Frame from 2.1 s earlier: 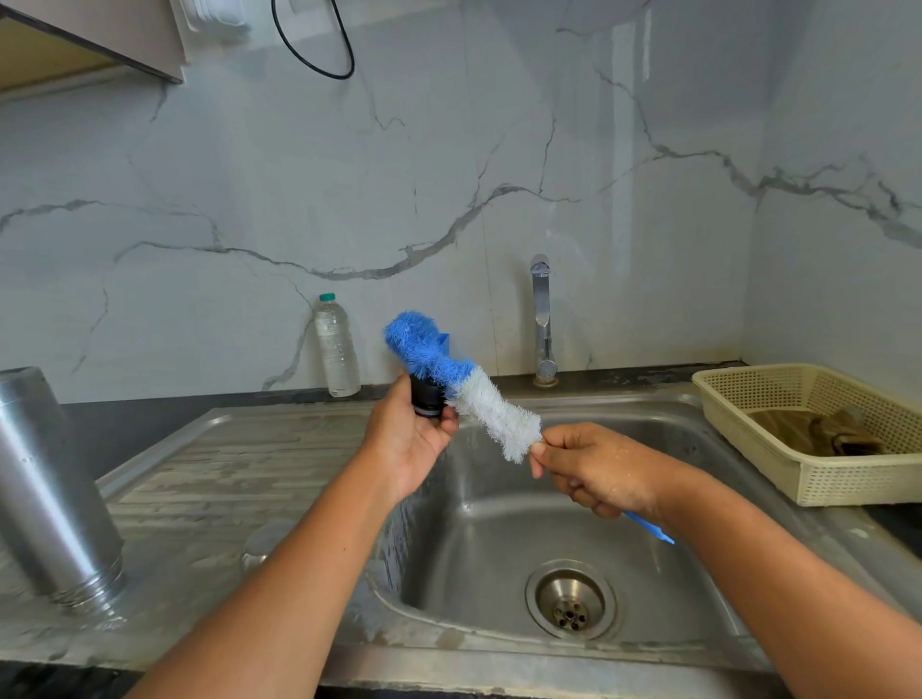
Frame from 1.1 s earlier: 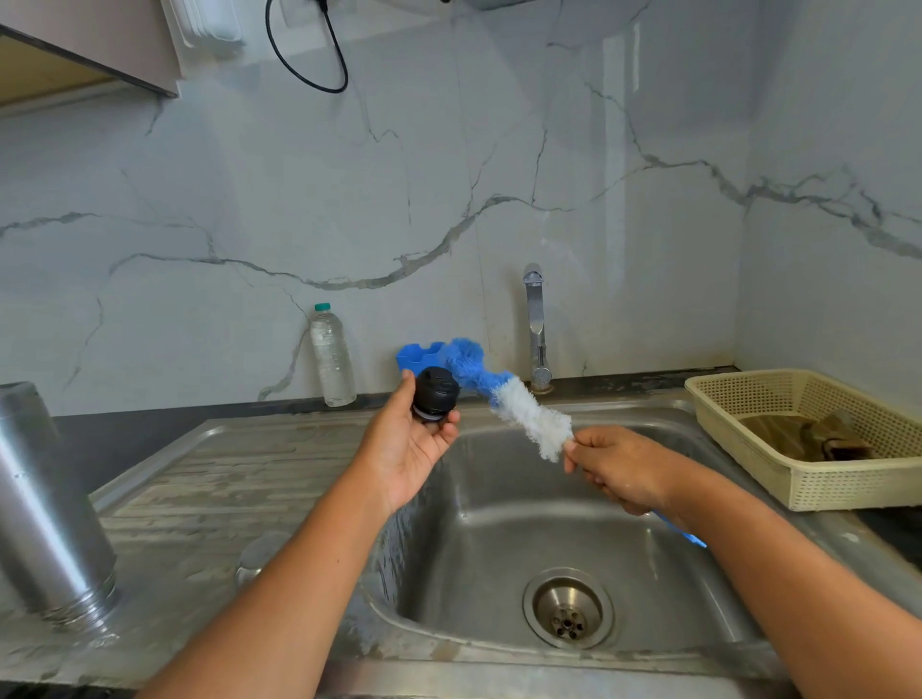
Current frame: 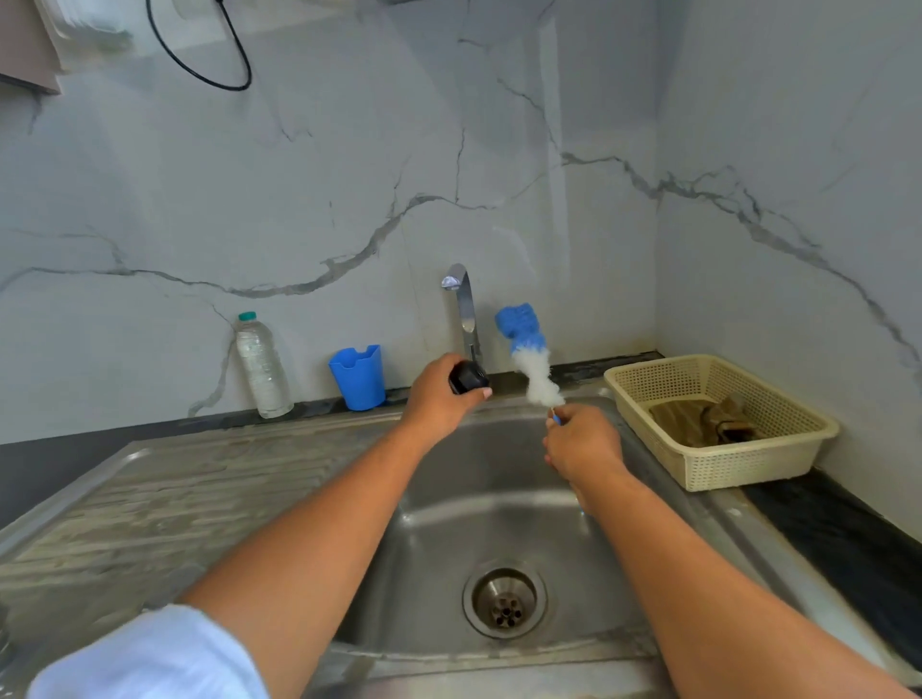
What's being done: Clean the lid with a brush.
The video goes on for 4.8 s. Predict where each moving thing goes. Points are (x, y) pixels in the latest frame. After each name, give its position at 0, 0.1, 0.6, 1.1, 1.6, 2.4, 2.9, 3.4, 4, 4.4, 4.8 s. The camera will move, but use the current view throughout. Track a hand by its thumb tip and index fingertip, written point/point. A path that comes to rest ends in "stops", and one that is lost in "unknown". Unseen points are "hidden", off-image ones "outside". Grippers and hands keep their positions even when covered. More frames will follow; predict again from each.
blue and white bottle brush: (533, 365) (540, 360) (530, 359) (530, 358) (527, 360) (525, 361) (524, 361) (522, 364) (520, 366) (521, 374) (518, 376)
black flask stopper lid: (468, 378) (476, 375) (481, 384) (471, 387) (477, 425) (472, 438) (466, 444) (475, 446) (472, 435) (472, 439) (455, 454)
left hand: (490, 389)/(472, 367) (493, 387)/(475, 360) (476, 395)/(479, 347) (487, 406)/(472, 376) (489, 445)/(478, 414) (474, 458)/(473, 425) (471, 473)/(472, 434) (481, 476)/(476, 437) (487, 460)/(478, 428) (486, 460)/(481, 435) (465, 472)/(469, 442)

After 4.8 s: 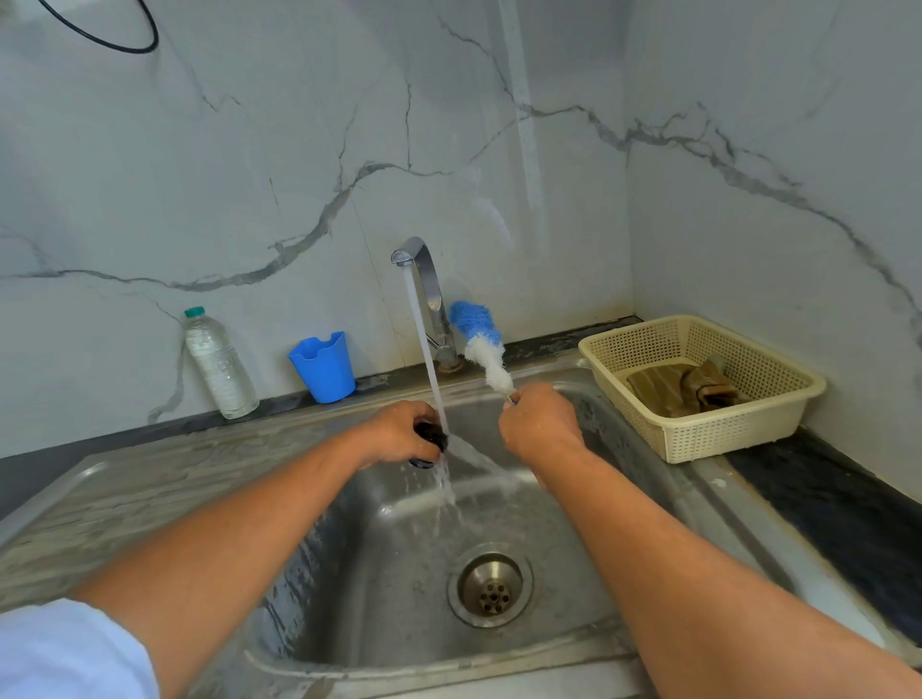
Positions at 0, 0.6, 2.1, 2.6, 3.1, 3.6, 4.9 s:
blue and white bottle brush: (486, 355) (487, 352) (367, 415) (272, 482) (253, 509) (262, 505) (312, 483)
black flask stopper lid: (428, 441) (417, 377) (289, 443) outside outside outside hidden
left hand: (440, 459)/(443, 427) (415, 397)/(426, 349) (314, 456)/(306, 419) (29, 642)/(37, 590) outside/(8, 627) outside/(24, 619) (148, 651)/(155, 583)
right hand: (511, 410)/(513, 405) (510, 406)/(514, 401) (426, 453)/(425, 448) (344, 522)/(349, 518) (334, 551)/(337, 560) (342, 548)/(343, 561) (392, 527)/(391, 543)

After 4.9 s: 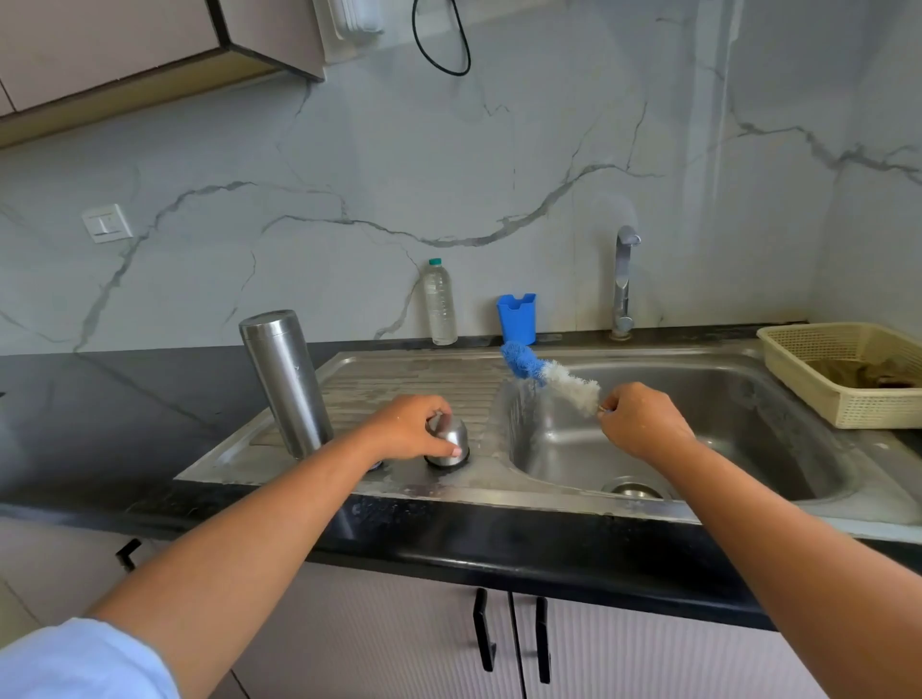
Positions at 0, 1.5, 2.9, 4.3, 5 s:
blue and white bottle brush: (559, 380) (595, 346) (584, 356) (588, 352) (571, 352)
small steel cup lid: (447, 440) (512, 338) (526, 330) (518, 342) (514, 331)
left hand: (458, 451)/(452, 419) (500, 315)/(520, 337) (527, 312)/(527, 327) (516, 309)/(521, 320) (508, 317)/(508, 326)
right hand: (612, 419)/(608, 429) (643, 379)/(644, 375) (628, 402)/(634, 389) (637, 361)/(646, 367) (613, 377)/(620, 398)

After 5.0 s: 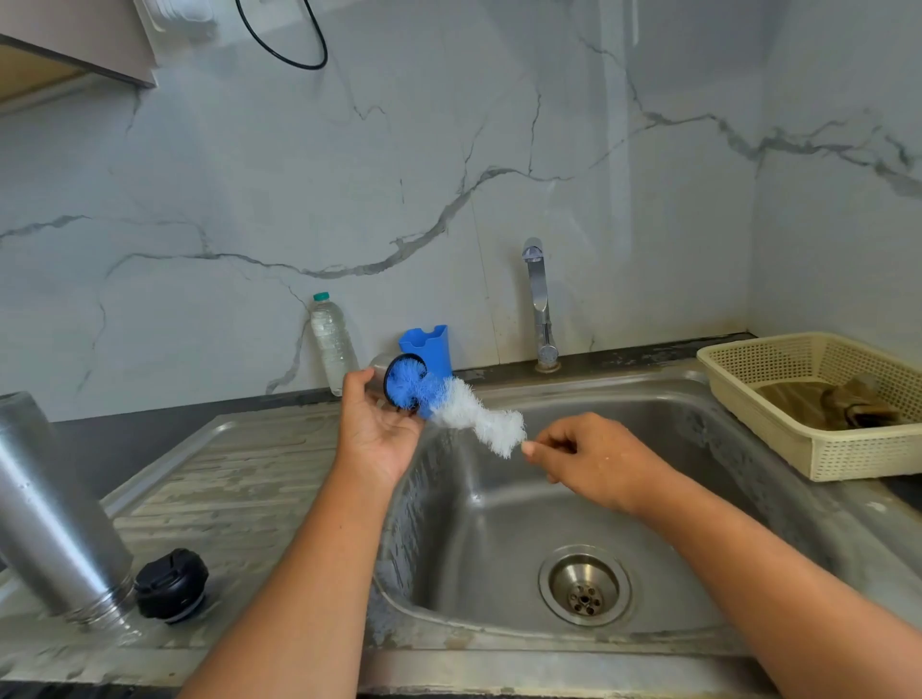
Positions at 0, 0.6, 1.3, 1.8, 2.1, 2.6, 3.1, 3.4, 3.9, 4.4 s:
blue and white bottle brush: (464, 408) (465, 420) (487, 407) (490, 412) (480, 397) (480, 411) (483, 417) (491, 402) (480, 413) (489, 410)
small steel cup lid: (399, 380) (389, 395) (414, 388) (424, 396) (407, 370) (416, 397) (402, 401) (414, 380) (395, 390) (421, 398)
left hand: (387, 363)/(388, 376) (357, 353)/(388, 367) (402, 361)/(413, 372) (412, 355)/(425, 378) (391, 361)/(404, 359) (408, 357)/(419, 375) (379, 349)/(412, 372) (399, 363)/(420, 369) (390, 352)/(403, 371) (400, 353)/(427, 377)
right hand: (521, 438)/(534, 465) (530, 449)/(534, 470) (554, 433)/(544, 440) (553, 439)/(542, 447) (548, 431)/(541, 453) (547, 440)/(535, 442) (555, 441)/(542, 441) (557, 429)/(554, 447) (548, 442)/(540, 451) (559, 433)/(551, 438)

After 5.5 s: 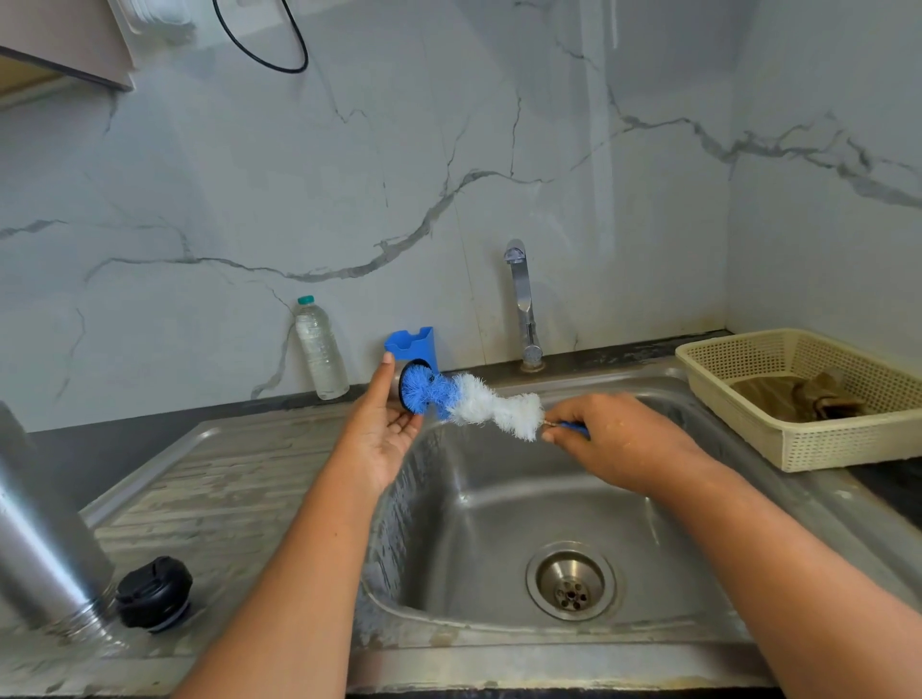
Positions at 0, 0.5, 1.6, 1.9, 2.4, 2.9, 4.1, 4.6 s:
blue and white bottle brush: (478, 402) (466, 411) (453, 404) (469, 412) (472, 396) (464, 406) (469, 407) (466, 390)
small steel cup lid: (408, 386) (403, 386) (387, 383) (401, 397) (391, 375) (376, 390) (398, 394) (385, 364)
left hand: (394, 356)/(404, 379) (391, 358)/(403, 370) (382, 359)/(393, 371) (394, 363)/(403, 378) (372, 353)/(395, 367) (366, 354)/(386, 376) (388, 359)/(396, 376) (359, 346)/(403, 365)
right hand: (543, 427)/(545, 438) (539, 452)/(555, 477) (528, 436)/(533, 463) (544, 436)/(567, 457) (541, 430)/(551, 454) (543, 429)/(567, 449) (545, 431)/(561, 448) (536, 424)/(542, 449)

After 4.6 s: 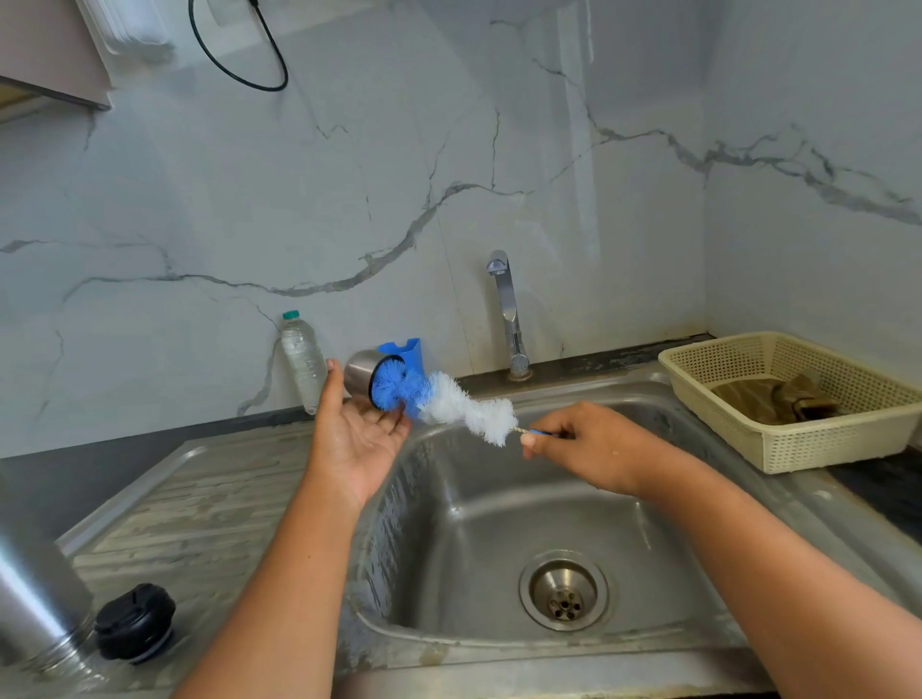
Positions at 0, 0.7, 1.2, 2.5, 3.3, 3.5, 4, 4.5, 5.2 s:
blue and white bottle brush: (451, 402) (453, 416) (442, 411) (456, 407) (459, 385) (457, 389) (461, 371) (441, 390) (448, 398)
small steel cup lid: (370, 378) (357, 409) (361, 391) (358, 410) (387, 397) (364, 392) (369, 386) (351, 386) (348, 385)
left hand: (343, 361)/(389, 378) (345, 371)/(361, 392) (348, 379)/(368, 373) (340, 380)/(361, 400) (362, 366)/(388, 376) (338, 366)/(370, 379) (347, 371)/(370, 384) (330, 375)/(357, 384) (338, 369)/(358, 375)
right hand: (522, 434)/(528, 459) (532, 435)/(555, 454) (510, 446)/(522, 470) (528, 436)/(555, 462) (525, 432)/(551, 459) (524, 437)/(545, 464) (526, 408)/(516, 433) (513, 435)/(504, 456) (512, 443)/(495, 437)

